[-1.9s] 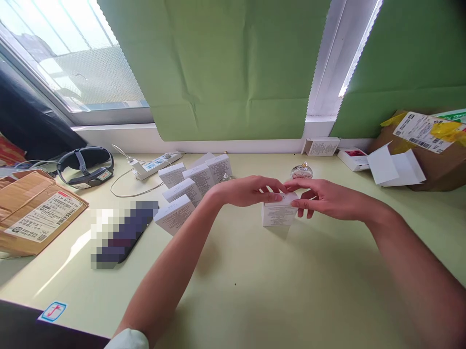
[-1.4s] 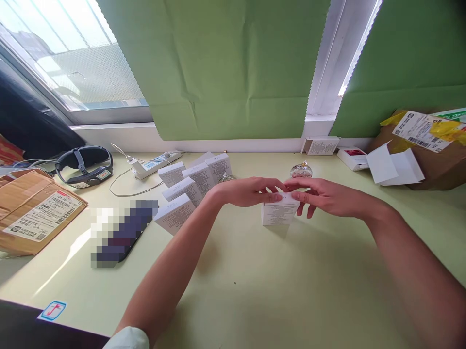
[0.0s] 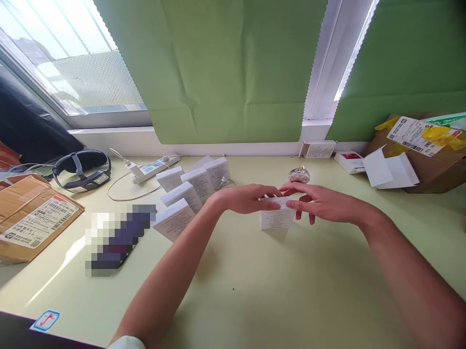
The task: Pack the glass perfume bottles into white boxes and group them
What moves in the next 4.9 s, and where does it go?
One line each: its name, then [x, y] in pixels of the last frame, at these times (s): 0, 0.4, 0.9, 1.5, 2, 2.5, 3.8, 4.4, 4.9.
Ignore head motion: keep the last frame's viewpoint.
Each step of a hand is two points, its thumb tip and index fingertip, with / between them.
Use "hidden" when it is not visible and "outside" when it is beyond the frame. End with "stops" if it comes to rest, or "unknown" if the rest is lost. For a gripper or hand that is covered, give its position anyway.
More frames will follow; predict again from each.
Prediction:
small white printed box: [277, 214] [276, 214] [275, 210] [244, 166] [241, 168] stops
white cardboard box insert: [201, 163] [201, 163] [201, 163] [203, 161] [205, 160] [206, 159] [277, 199] [281, 200] [281, 200]
folded white card: [390, 169] [390, 169] [390, 169] [390, 169] [390, 169] [390, 169] [388, 169] [342, 148] [276, 161]
left hand: [282, 206]/[283, 201] [282, 207]/[283, 198] [278, 204]/[283, 189] [247, 160]/[249, 150] [224, 141]/[218, 136] [207, 162]/[204, 159] [265, 198]/[261, 197] [286, 221]/[282, 191] [290, 228]/[282, 196]
right hand: [288, 201]/[276, 190] [292, 200]/[281, 187] [374, 154]/[373, 151] [385, 152]/[385, 149] [387, 151]/[387, 150] [385, 152]/[382, 152] [388, 177]/[400, 175] [368, 149]/[373, 150] [342, 152]/[357, 145]

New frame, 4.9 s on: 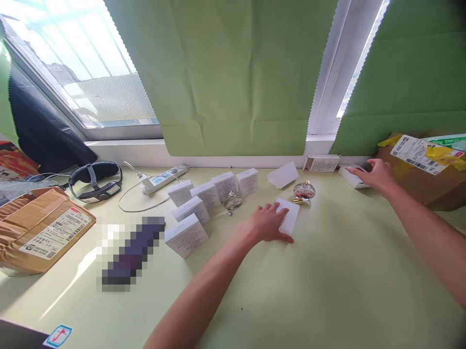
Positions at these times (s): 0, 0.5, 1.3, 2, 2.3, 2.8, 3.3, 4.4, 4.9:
white box with rose picture: [355, 175] [359, 174] [274, 218] [274, 225] stops
left hand: [298, 245]/[289, 211] [295, 242]/[289, 216] [261, 215]/[263, 213] [262, 219]/[265, 218] [264, 220]/[270, 225] [263, 219]/[269, 223] [264, 220]/[269, 220] [264, 219]/[269, 225] [262, 219]/[270, 227]
right hand: [346, 168]/[361, 161] [352, 180]/[380, 171] [306, 235]/[298, 207] [299, 236]/[293, 219] [299, 238]/[293, 221] [296, 243]/[293, 229] [295, 244]/[291, 226] [291, 254]/[288, 222] [290, 253]/[288, 223]

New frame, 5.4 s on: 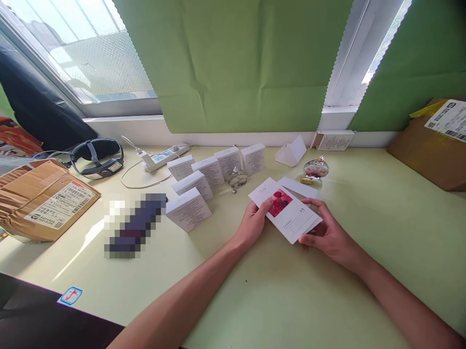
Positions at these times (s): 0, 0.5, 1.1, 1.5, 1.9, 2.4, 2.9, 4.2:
white cardboard box insert: [300, 188] [300, 188] [300, 188] [300, 188] [300, 188] [298, 191] [403, 180] [385, 155]
white box with rose picture: [285, 209] [284, 210] [283, 212] [284, 213] [293, 234] [291, 236] [290, 236] [288, 227]
left hand: [273, 197]/[281, 199] [271, 197]/[277, 197] [273, 198]/[280, 198] [274, 199]/[282, 200] [285, 214]/[288, 210] [285, 212]/[283, 212] [284, 212]/[282, 214] [267, 207]/[268, 206]
right hand: [298, 235]/[301, 203] [312, 221]/[298, 202] [309, 224]/[297, 202] [313, 221]/[299, 203] [310, 220]/[300, 206] [317, 206]/[316, 196] [397, 186]/[408, 197] [322, 168]/[325, 163]

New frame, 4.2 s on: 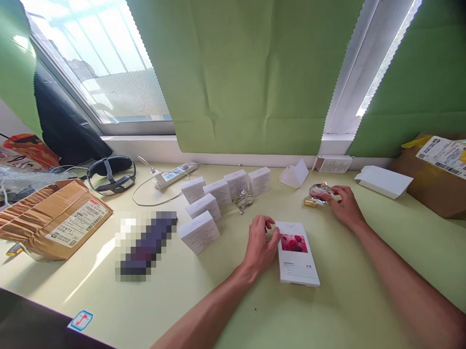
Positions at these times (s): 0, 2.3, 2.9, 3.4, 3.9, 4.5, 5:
round glass perfume bottle: [321, 192] [346, 212] [347, 213] [335, 215] [322, 221] [321, 222] [317, 226]
left hand: [276, 231]/[276, 229] [239, 170]/[239, 167] [238, 162]/[240, 160] [290, 205]/[295, 197] [279, 212]/[282, 208] [268, 236]/[272, 231] [307, 196]/[302, 200]
right hand: [325, 191]/[328, 186] [353, 219]/[352, 216] [352, 218]/[351, 215] [338, 216]/[337, 213] [326, 223]/[325, 217] [326, 223]/[325, 218] [320, 227]/[318, 222]

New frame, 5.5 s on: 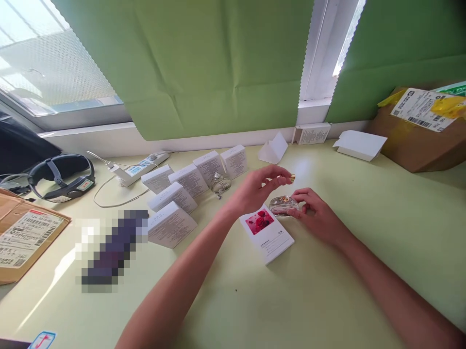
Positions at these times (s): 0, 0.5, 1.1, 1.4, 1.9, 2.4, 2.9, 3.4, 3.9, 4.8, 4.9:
tiny gold spray nozzle: [292, 177] [293, 185] [294, 194] [294, 198] [293, 198] [292, 199] hidden hidden hidden hidden hidden
left hand: [287, 178]/[294, 180] [292, 187]/[300, 190] [295, 201]/[307, 202] [292, 200]/[303, 199] [293, 199]/[299, 198] stops

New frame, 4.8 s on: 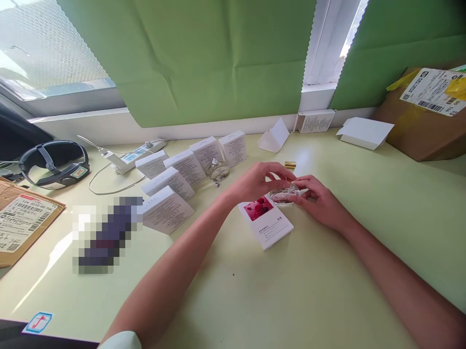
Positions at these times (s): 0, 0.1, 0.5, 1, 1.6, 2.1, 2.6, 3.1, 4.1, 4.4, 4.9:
gold bottle cap: [291, 165] [291, 165] [291, 165] [291, 165] [291, 165] [291, 165] [291, 165] [291, 165] [278, 162] [280, 171] [286, 176]
left hand: [292, 184]/[299, 183] [294, 183]/[298, 183] [297, 179]/[299, 178] [296, 178]/[297, 174] [294, 178]/[297, 175] [295, 178]/[298, 175] [294, 179]/[299, 177] [296, 179]/[300, 177] [278, 166]/[279, 161] [278, 176]/[284, 171] [287, 177]/[296, 174]

